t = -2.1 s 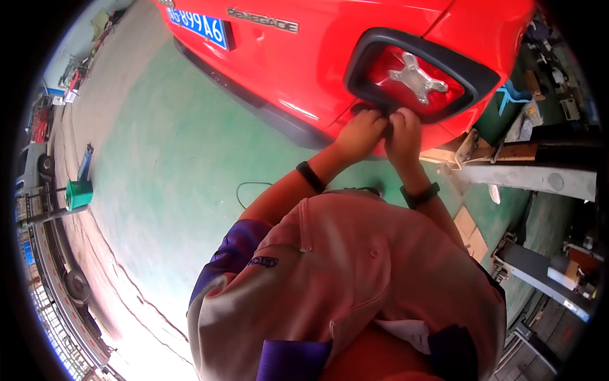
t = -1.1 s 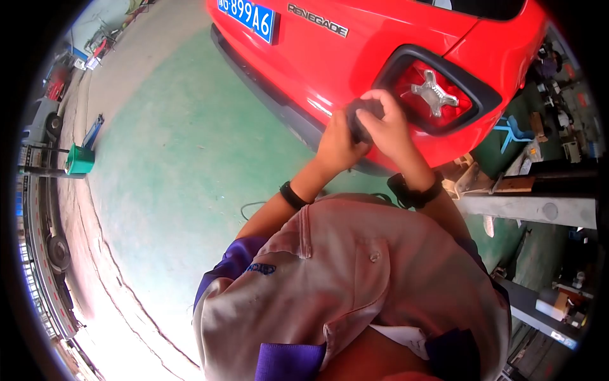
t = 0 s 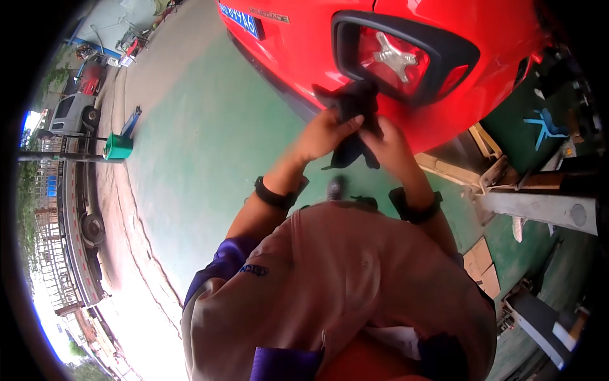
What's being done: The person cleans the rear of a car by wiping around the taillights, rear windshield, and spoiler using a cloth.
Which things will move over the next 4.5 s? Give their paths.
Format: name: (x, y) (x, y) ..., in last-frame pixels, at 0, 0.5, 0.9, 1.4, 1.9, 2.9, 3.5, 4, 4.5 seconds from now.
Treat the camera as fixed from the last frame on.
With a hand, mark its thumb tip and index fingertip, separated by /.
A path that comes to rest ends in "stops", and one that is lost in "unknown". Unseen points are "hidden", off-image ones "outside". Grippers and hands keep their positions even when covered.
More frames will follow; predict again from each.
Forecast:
blue and gray cloth: (352, 112) (358, 75) (297, 32) (309, 3) hidden hidden hidden hidden hidden
left hand: (360, 119)/(360, 121) (280, 86)/(293, 68) (214, 44)/(222, 35) (224, 1)/outside unknown
right hand: (360, 131)/(363, 119) (435, 84)/(428, 64) (420, 32)/(400, 16) outside unknown

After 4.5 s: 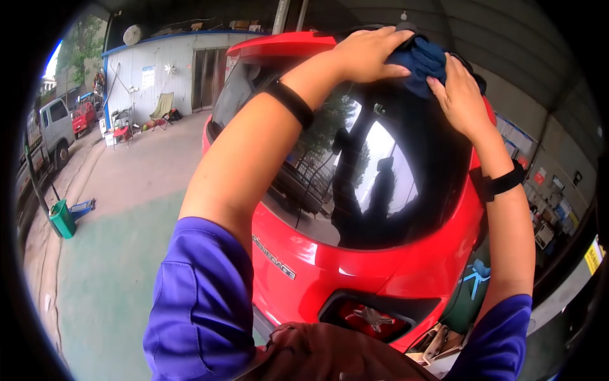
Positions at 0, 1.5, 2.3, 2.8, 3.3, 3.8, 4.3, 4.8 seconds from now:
blue and gray cloth: (421, 63) (341, 41) (478, 113) (447, 76) (327, 39) (266, 49) (248, 176) (193, 268)
left hand: (409, 73)/(408, 32) (331, 53)/(333, 20) (471, 101)/(481, 88) (424, 80)/(433, 50) (310, 46)/(312, 17) (247, 58)/(253, 44) (216, 191)/(232, 172) (183, 260)/(186, 245)
right hand: (428, 77)/(445, 52) (356, 56)/(359, 32) (470, 124)/(488, 97) (457, 94)/(468, 68) (334, 48)/(349, 30) (271, 48)/(268, 39) (276, 181)/(248, 137) (212, 244)/(189, 210)

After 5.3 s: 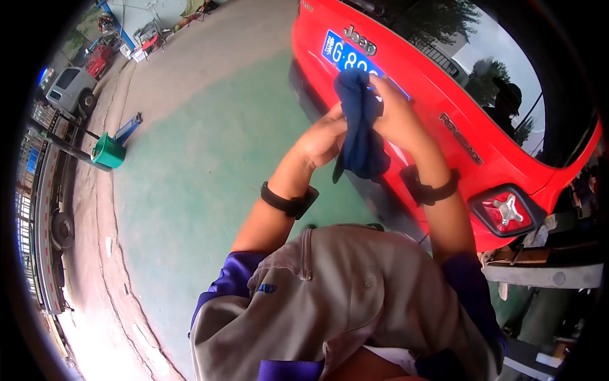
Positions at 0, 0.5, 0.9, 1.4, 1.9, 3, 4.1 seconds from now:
blue and gray cloth: (360, 126) (307, 112) (314, 118) (391, 76) (511, 50) hidden hidden
left hand: (358, 121)/(367, 99) (313, 97)/(324, 98) (304, 101)/(314, 107) (321, 39)/(328, 37) (447, 2)/outside unknown
right hand: (368, 111)/(368, 77) (313, 101)/(317, 91) (342, 103)/(342, 112) (458, 52)/(467, 54) (532, 78)/(544, 41) unknown

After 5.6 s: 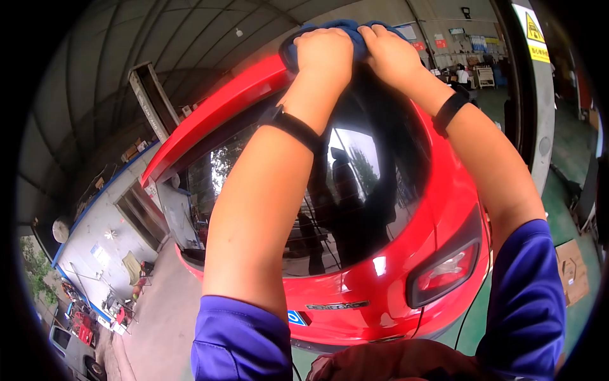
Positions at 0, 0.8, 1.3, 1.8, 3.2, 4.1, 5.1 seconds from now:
blue and gray cloth: (350, 40) (225, 98) (263, 73) (363, 44) (372, 72) (241, 112) (263, 107)
left hand: (343, 61)/(329, 37) (233, 112)/(209, 104) (260, 97)/(241, 69) (356, 58)/(360, 37) (370, 100)/(368, 85) (229, 135)/(231, 121) (261, 140)/(253, 111)
right hand: (366, 56)/(361, 30) (233, 107)/(215, 84) (285, 80)/(262, 51) (380, 62)/(379, 29) (396, 77)/(374, 59) (271, 118)/(241, 106) (310, 99)/(280, 85)

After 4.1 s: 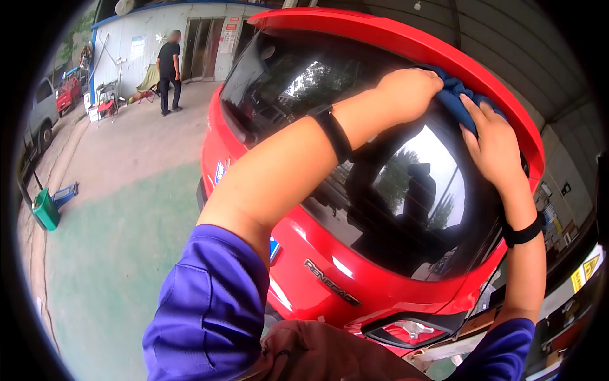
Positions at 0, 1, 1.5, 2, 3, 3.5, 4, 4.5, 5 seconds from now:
blue and gray cloth: (457, 97) (469, 115) (448, 105) (368, 52) (400, 75) (347, 52) (274, 35) (259, 38) (309, 42)
left hand: (427, 93)/(438, 87) (446, 129)/(462, 107) (417, 106)/(436, 90) (326, 60)/(343, 59) (366, 89)/(379, 84) (329, 57)/(343, 41) (266, 38)/(276, 28) (251, 45)/(258, 33) (287, 69)/(301, 43)
right hand: (469, 130)/(465, 96) (498, 156)/(495, 123) (480, 147)/(469, 110) (400, 71)/(400, 53) (424, 99)/(422, 64) (368, 74)/(350, 44) (286, 37)/(275, 29) (259, 50)/(257, 39) (322, 58)/(321, 38)

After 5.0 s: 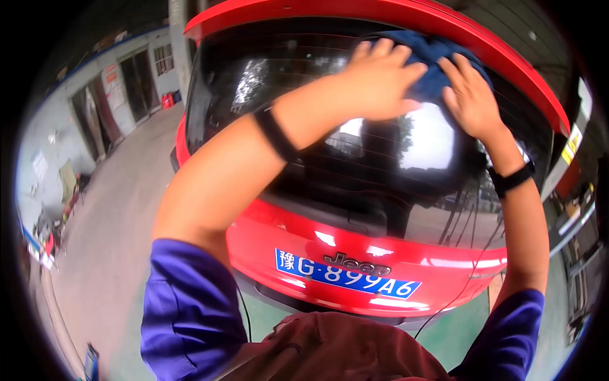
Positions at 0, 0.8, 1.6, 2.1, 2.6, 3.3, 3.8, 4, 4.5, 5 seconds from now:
blue and gray cloth: (428, 63) (326, 32) (187, 91) (144, 157) (196, 127) (253, 18) (211, 26) (201, 30) (274, 15) (217, 25)
left hand: (412, 103)/(422, 64) (309, 43)/(316, 30) (187, 97)/(187, 83) (139, 171)/(136, 156) (185, 155)/(191, 147) (238, 58)/(246, 36) (214, 64)/(212, 42) (205, 66)/(204, 45) (273, 65)/(281, 39) (210, 58)/(216, 40)
right hand: (449, 87)/(442, 59) (360, 49)/(333, 27) (191, 85)/(199, 81) (159, 158)/(150, 149) (222, 126)/(194, 87) outside (220, 13)/(222, 6) (208, 22)/(206, 13) outside (235, 7)/(206, 5)

